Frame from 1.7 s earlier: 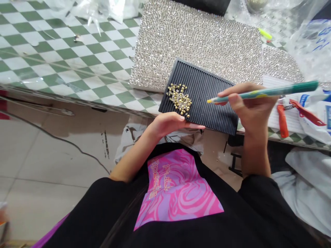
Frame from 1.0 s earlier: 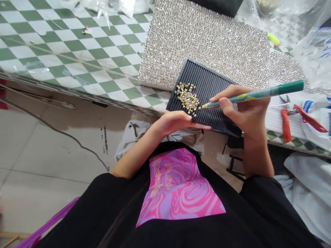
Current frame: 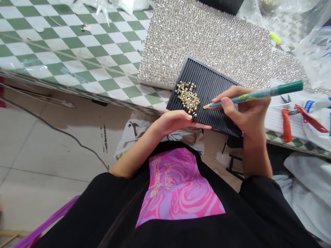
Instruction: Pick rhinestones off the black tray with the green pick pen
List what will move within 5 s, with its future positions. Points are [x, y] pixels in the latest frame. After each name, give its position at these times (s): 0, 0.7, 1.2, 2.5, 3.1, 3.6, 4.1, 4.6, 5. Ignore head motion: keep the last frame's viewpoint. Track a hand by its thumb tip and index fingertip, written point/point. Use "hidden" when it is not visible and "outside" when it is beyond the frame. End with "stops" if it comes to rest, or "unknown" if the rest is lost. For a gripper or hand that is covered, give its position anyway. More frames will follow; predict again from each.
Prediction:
green pick pen: [253, 95] [301, 109] [295, 111] [242, 97] [317, 103] [307, 103] [310, 105] [261, 94] [245, 93]
left hand: [192, 119]/[207, 115] [190, 118]/[199, 117] [189, 117]/[187, 117] [193, 119]/[209, 111] [189, 117]/[197, 117] [189, 117]/[186, 117] [190, 117]/[196, 118] [191, 118]/[208, 111] [192, 119]/[208, 110]
right hand: [220, 97]/[216, 105] [279, 101]/[277, 107] [274, 102]/[267, 106] [210, 101]/[205, 107] [289, 96]/[283, 102] [279, 99]/[277, 103] [280, 101]/[283, 104] [224, 98]/[218, 99] [211, 97]/[209, 101]

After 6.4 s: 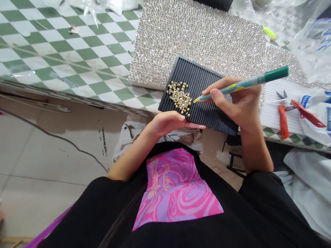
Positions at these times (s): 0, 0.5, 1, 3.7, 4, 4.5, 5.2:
green pick pen: [242, 85] [244, 83] [284, 81] [302, 100] [310, 102] [312, 105] [300, 106]
left hand: [185, 119]/[204, 110] [185, 119]/[203, 111] [184, 119]/[195, 116] [185, 120]/[178, 120] [185, 119]/[180, 119] [184, 120]/[179, 120] [184, 115]/[187, 104]
right hand: [205, 93]/[207, 99] [210, 89]/[207, 98] [251, 81]/[245, 85] [273, 99]/[265, 100] [281, 98]/[273, 102] [291, 96]/[283, 99] [286, 97]/[273, 100]

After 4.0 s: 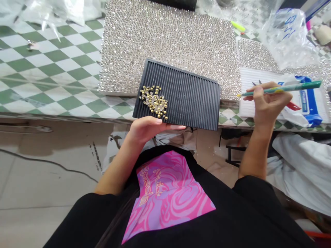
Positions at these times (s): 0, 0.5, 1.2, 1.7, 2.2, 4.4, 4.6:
black ridged tray with rhinestones: [178, 96] [179, 96] [179, 96] [179, 96] [178, 96] hidden [19, 99]
green pick pen: [279, 89] [285, 90] [281, 94] [273, 96] [273, 96] [276, 96] [276, 95]
left hand: [163, 123]/[159, 123] [163, 124]/[158, 124] [162, 119]/[165, 108] [163, 117]/[162, 109] [160, 117]/[159, 113] unknown
right hand: [255, 88]/[248, 93] [264, 85]/[258, 89] [260, 87]/[249, 91] [249, 90]/[242, 95] [250, 91]/[242, 95] [254, 89]/[247, 93] [256, 90]/[248, 93]

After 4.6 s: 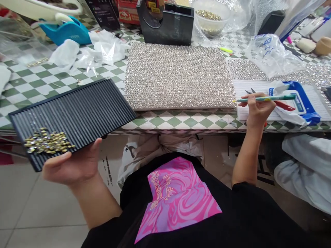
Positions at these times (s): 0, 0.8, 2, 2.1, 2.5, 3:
black ridged tray with rhinestones: [72, 118] [41, 128] [59, 127] [60, 129] [59, 131] [63, 131]
green pick pen: [265, 99] [239, 88] [106, 73] [103, 75] [89, 76] [89, 76]
left hand: [72, 157]/[51, 128] [52, 162]/[37, 146] [67, 156]/[57, 144] [68, 155]/[59, 142] [71, 153]/[68, 144] [80, 151]/[77, 143]
right hand: [248, 96]/[243, 99] [226, 85]/[228, 81] [108, 65]/[106, 63] [108, 60]/[109, 63] [108, 58]/[120, 69] [111, 120]/[127, 123]

